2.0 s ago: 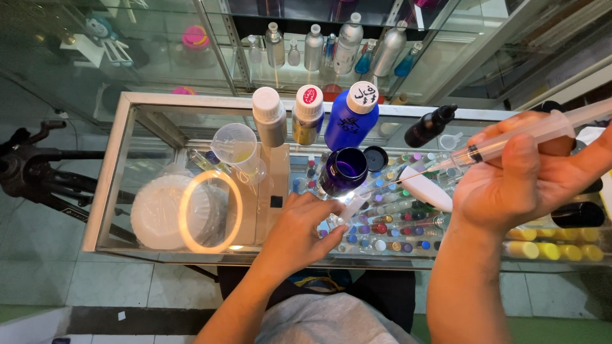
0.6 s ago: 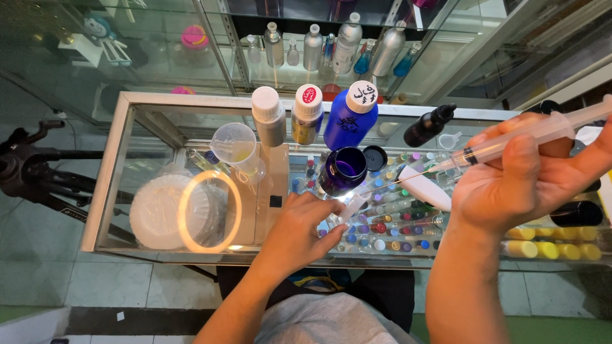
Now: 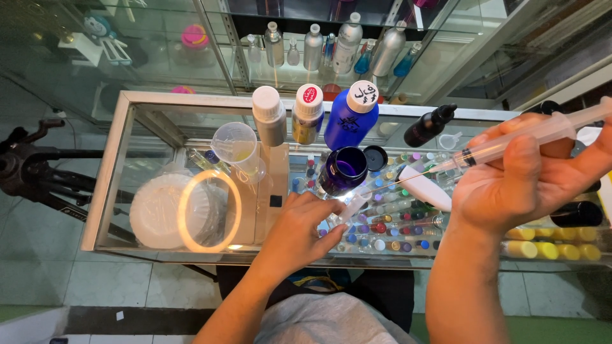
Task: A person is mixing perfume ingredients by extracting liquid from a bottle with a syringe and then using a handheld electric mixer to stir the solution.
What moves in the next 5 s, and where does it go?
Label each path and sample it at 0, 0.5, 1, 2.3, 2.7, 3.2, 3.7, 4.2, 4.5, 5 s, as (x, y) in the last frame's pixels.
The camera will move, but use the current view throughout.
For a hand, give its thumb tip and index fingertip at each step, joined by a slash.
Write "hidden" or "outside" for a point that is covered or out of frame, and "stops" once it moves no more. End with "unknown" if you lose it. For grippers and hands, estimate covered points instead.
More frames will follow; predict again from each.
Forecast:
clear plastic syringe with needle: (516, 140) (516, 142) (516, 143) (524, 149) (516, 147) (521, 153) (561, 166) (422, 154) (383, 182) (383, 187)
right hand: (529, 137)/outside (532, 139)/(607, 111) (529, 139)/(605, 112) (543, 141)/outside (533, 140)/(602, 123) (536, 148)/outside (593, 165)/(576, 149) (411, 168)/(433, 142) (379, 194)/(379, 166) (385, 196)/(383, 179)

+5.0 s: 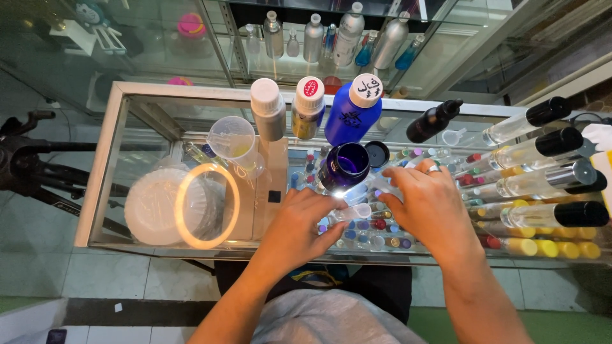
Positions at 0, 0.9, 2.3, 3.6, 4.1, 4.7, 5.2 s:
narrow plastic graduated cylinder: (351, 213) (368, 205) (395, 173) (379, 180) (384, 174) stops
clear plastic measuring cup: (236, 146) (236, 146) (316, 187) (323, 189) stops
left hand: (342, 223)/(347, 209) (339, 230)/(331, 224) (322, 202)/(301, 174) (323, 207)/(307, 181) stops
right hand: (386, 194)/(385, 176) (356, 208)/(366, 204) (384, 175)/(399, 171) (379, 176)/(385, 175) (392, 169)/(393, 169) (392, 165)/(393, 169) (395, 164)/(393, 169)

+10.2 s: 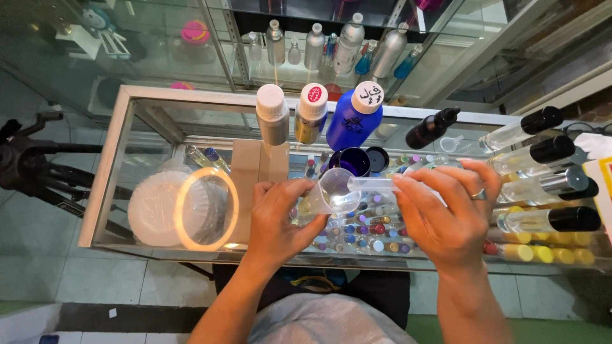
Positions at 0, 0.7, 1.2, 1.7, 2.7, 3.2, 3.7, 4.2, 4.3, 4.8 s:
narrow plastic graduated cylinder: (385, 184) (453, 161) (449, 149) (442, 148) stops
clear plastic measuring cup: (331, 194) (328, 193) (329, 195) (319, 197) (318, 195) (317, 195) (317, 195) (338, 207) stops
white handheld electric mixer: hidden (426, 191) (426, 191) (426, 191) (439, 192) (451, 177) (431, 179) (466, 180) (460, 178) (452, 186)
left hand: (326, 210)/(313, 187) (326, 210)/(312, 184) (325, 211)/(314, 186) (324, 215)/(309, 183) (325, 216)/(305, 180) (324, 213)/(305, 178) (321, 213)/(308, 182) (322, 220)/(317, 194) stops
right hand: (398, 177)/(397, 180) (436, 166)/(450, 159) (437, 153)/(452, 150) (430, 160)/(455, 153) (439, 211)/(450, 198) (441, 207)/(466, 152) (438, 186)/(458, 138) (453, 191)/(521, 161) (442, 188)/(509, 161) (436, 193)/(503, 170)

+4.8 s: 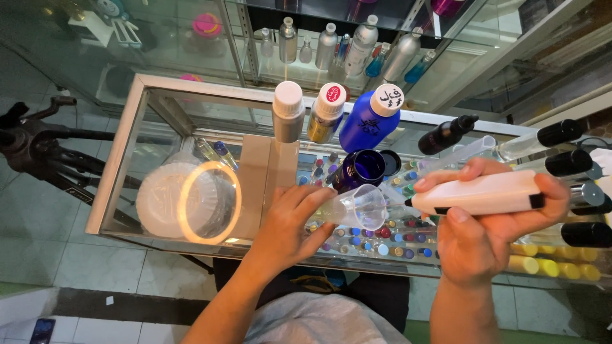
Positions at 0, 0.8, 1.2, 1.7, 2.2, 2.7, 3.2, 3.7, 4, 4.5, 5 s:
white handheld electric mixer: (476, 194) (435, 200) (435, 202) (425, 208) (468, 204) (431, 208) (449, 207) (449, 205) (426, 208) (459, 199) (449, 199)
left hand: (335, 222)/(333, 195) (336, 224)/(320, 189) (337, 223)/(313, 192) (338, 228)/(312, 198) (338, 229)/(312, 200) (337, 230)/(311, 202) (336, 230)/(312, 204) (337, 230)/(312, 203) (337, 231)/(312, 203) (336, 227)/(327, 204) (336, 227)/(330, 207)
right hand: (455, 200)/(530, 181) (416, 212)/(472, 192) (415, 212)/(476, 193) (406, 219)/(462, 200) (450, 213)/(517, 192) (411, 219)/(468, 199) (434, 215)/(497, 199) (433, 216)/(497, 195) (410, 220)/(465, 200) (441, 207)/(504, 189) (430, 208)/(490, 188)

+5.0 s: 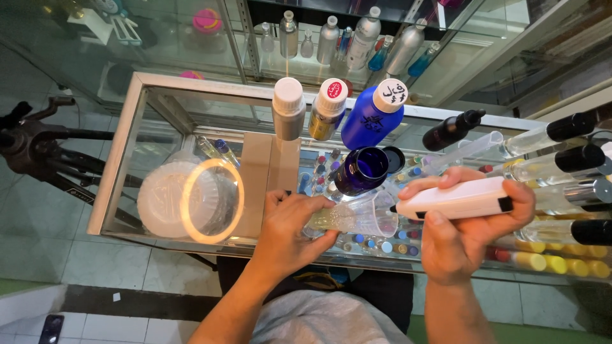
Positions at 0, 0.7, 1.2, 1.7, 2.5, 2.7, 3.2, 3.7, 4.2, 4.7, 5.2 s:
white handheld electric mixer: (454, 200) (454, 206) (454, 206) (429, 209) (451, 206) (438, 208) (452, 210) (454, 209) (428, 211) (479, 212) (433, 212)
right hand: (435, 209)/(498, 188) (435, 213)/(499, 198) (437, 215)/(499, 196) (411, 220)/(465, 199) (433, 214)/(495, 196) (422, 218)/(480, 198) (435, 218)/(498, 202) (436, 217)/(500, 200) (409, 223)/(465, 202) (460, 215)/(527, 204) (417, 221)/(472, 204)

